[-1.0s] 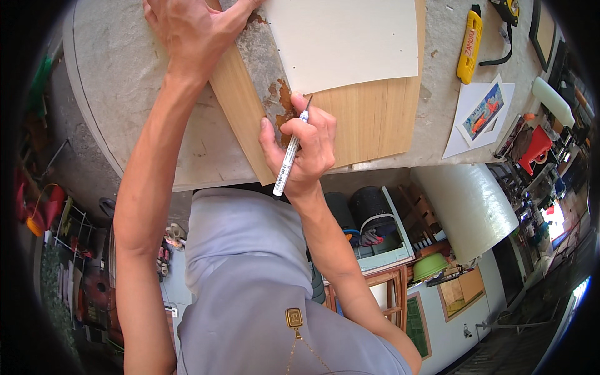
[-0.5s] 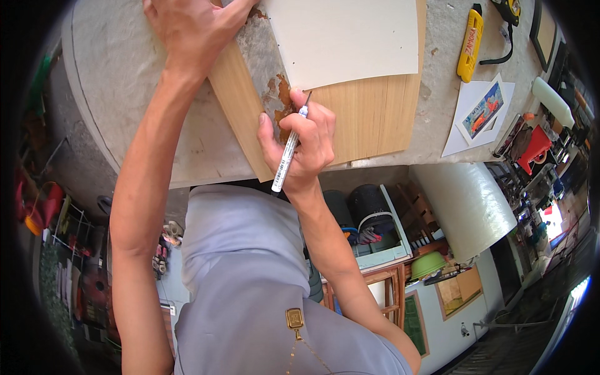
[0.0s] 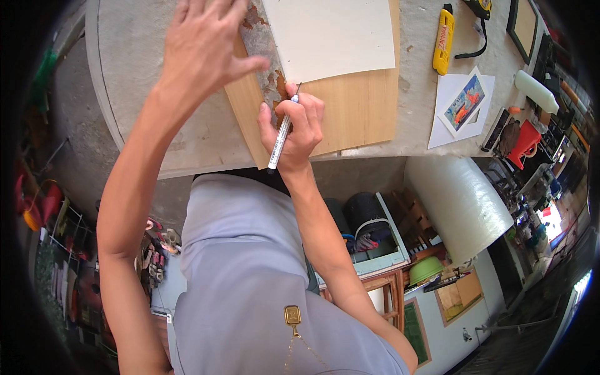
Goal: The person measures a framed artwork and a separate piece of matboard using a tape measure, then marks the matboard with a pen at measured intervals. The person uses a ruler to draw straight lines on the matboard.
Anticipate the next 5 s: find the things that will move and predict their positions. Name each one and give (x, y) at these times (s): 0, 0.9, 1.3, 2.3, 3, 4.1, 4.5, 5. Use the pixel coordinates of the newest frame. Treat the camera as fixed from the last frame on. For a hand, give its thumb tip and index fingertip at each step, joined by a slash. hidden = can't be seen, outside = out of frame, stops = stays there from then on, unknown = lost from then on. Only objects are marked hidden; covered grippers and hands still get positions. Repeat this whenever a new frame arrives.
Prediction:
white marker pen: (283, 132) (322, 11) (376, 28) (388, 59) (369, 52) (322, 115) (319, 139) (320, 183)
long rusty metal ruler: (262, 54) (275, 86) (276, 88) (276, 91) (276, 87) (277, 89) (274, 89) (282, 64)
left hand: (257, 51)/outside (251, 70)/outside (250, 70)/(245, 1) (255, 71)/outside (257, 72)/outside (253, 72)/(248, 2) (251, 69)/(243, 1) (249, 48)/outside
right hand: (267, 105)/(280, 108) outside (350, 4)/(360, 9) (360, 41)/(387, 42) (347, 30)/(358, 28) (302, 95)/(311, 98) (291, 142)/(305, 128) (310, 182)/(314, 174)

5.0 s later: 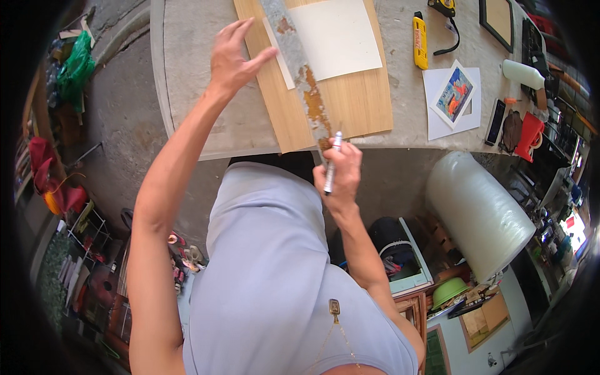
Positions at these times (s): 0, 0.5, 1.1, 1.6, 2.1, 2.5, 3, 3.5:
white marker pen: (333, 163) (389, 163) (309, 155) (296, 162) (292, 161) (294, 162) (298, 159) (301, 141)
long rusty metal ruler: (301, 70) (339, 55) (280, 58) (273, 61) (279, 58) (280, 62) (279, 56) (269, 10)
white matboard sheet: (326, 39) (321, 40) (320, 59) stops
left hand: (278, 59)/(249, 20) (294, 60)/(271, 35) (270, 57)/(254, 61) (278, 21)/(246, 8) (289, 24)/(255, 6) (299, 42)/(315, 3) (295, 39)/(293, 4) (282, 15)/outside
right hand: (325, 165)/(327, 153) (376, 165)/(382, 150) (302, 157)/(304, 147) (289, 158)/(292, 153) (286, 157)/(288, 151) (287, 158)/(290, 152) (289, 156)/(293, 150) (290, 140)/(297, 134)

